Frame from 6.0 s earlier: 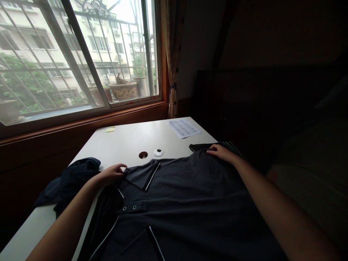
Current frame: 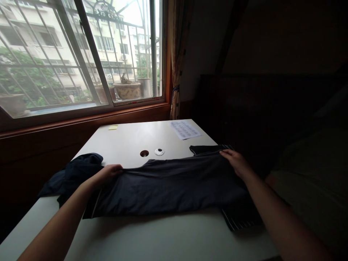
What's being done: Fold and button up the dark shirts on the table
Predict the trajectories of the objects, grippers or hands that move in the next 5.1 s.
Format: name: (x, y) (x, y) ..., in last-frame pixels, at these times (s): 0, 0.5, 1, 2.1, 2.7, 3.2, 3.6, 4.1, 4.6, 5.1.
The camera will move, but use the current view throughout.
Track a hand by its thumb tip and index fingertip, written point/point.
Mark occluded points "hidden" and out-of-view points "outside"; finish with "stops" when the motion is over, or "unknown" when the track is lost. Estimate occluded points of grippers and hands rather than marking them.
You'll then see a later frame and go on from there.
dark gray polo shirt with white trim: (173, 186) (172, 187) (172, 187) (171, 187) (171, 188) (169, 202) (168, 205) (166, 209) (161, 211) (162, 209)
left hand: (124, 171)/(123, 172) (121, 172)/(120, 172) (133, 171)/(136, 164) (125, 181)/(125, 169) (107, 195)/(104, 182) (87, 224)/(83, 206) (103, 210)/(105, 197) (111, 200)/(114, 195) (109, 198)/(111, 196) (110, 192)/(114, 188)
right hand: (221, 152)/(221, 152) (216, 151)/(215, 151) (202, 153)/(200, 148) (209, 168)/(208, 159) (217, 166)/(219, 164) (223, 171)/(225, 174) (222, 174)/(224, 174) (157, 184)/(154, 180) (145, 182)/(143, 179) (145, 178)/(144, 170)

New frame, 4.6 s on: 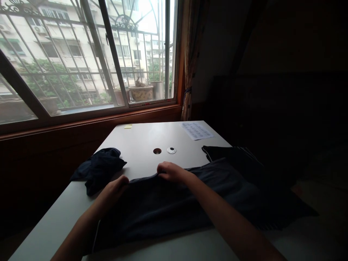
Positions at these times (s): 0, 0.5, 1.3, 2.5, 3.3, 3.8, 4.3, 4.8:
dark gray polo shirt with white trim: (175, 203) (175, 203) (180, 200) (184, 201) (183, 199) (180, 201) (158, 203) (147, 206)
left hand: (129, 186)/(129, 185) (128, 182)/(131, 179) (175, 181)/(176, 170) (191, 187)/(190, 173) (146, 189)/(150, 177) (111, 206)/(118, 192) (112, 207)/(117, 193) (111, 208)/(117, 195)
right hand: (160, 176)/(158, 173) (159, 173)/(158, 165) (201, 172)/(204, 170) (220, 186)/(216, 173) (240, 182)/(242, 175) (241, 180)/(244, 183) (185, 156)/(185, 151) (164, 183)/(163, 174)

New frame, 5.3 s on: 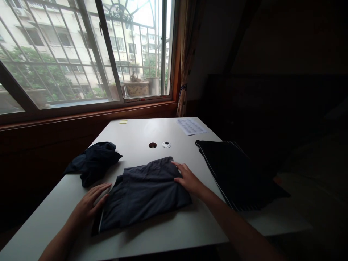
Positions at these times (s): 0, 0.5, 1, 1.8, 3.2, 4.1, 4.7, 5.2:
dark gray polo shirt with white trim: (144, 193) (172, 187) (175, 185) (174, 185) (166, 193) stops
left hand: (106, 197)/(110, 185) (118, 187)/(122, 179) (154, 167)/(151, 169) (153, 159)/(149, 158) (160, 183)/(157, 169) (146, 183)/(144, 170) (147, 177)/(144, 165) (177, 179)/(175, 165)
right hand: (177, 178)/(172, 162) (187, 188)/(182, 181) (182, 209)/(176, 206) (181, 201)/(176, 199) (177, 166)/(175, 157) (167, 175)/(165, 163) (178, 163)/(177, 154) (178, 163)/(178, 154)

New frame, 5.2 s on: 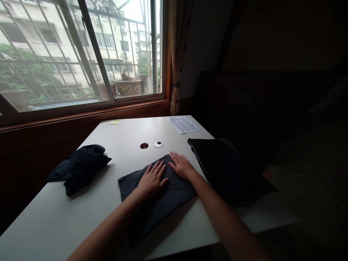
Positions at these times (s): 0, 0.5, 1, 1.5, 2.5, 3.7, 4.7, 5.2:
dark gray polo shirt with white trim: (159, 194) (158, 194) (157, 194) (157, 194) (157, 194) (158, 194) (172, 196) (171, 194)
left hand: (168, 180)/(167, 165) (141, 179)/(141, 168) (135, 182)/(136, 170) (150, 204)/(150, 186) (173, 180)/(174, 167) (145, 175)/(145, 168) (141, 173)/(139, 175) unknown
right hand: (170, 164)/(170, 154) (171, 163)/(171, 154) (148, 202)/(144, 186) (149, 201)/(145, 184) (179, 175)/(177, 163) (193, 183)/(194, 182) (173, 155)/(178, 149) (181, 179)/(183, 164)

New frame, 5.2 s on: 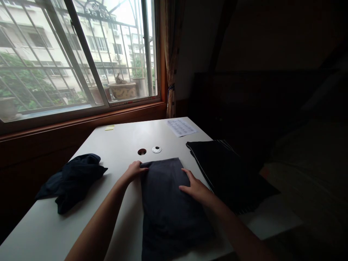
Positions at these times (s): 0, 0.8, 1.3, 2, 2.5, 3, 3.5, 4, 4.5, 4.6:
dark gray polo shirt with white trim: (172, 204) (206, 175) (231, 163) (228, 167) (225, 166) (223, 168) stops
right hand: (181, 187)/(182, 170) (223, 165)/(223, 150) (249, 146)/(247, 138) (237, 155)/(238, 152) (239, 158)/(238, 152) (240, 164)/(238, 156) (199, 149)/(198, 141) (186, 157)/(184, 148) (199, 145)/(198, 142) (202, 145)/(201, 142)

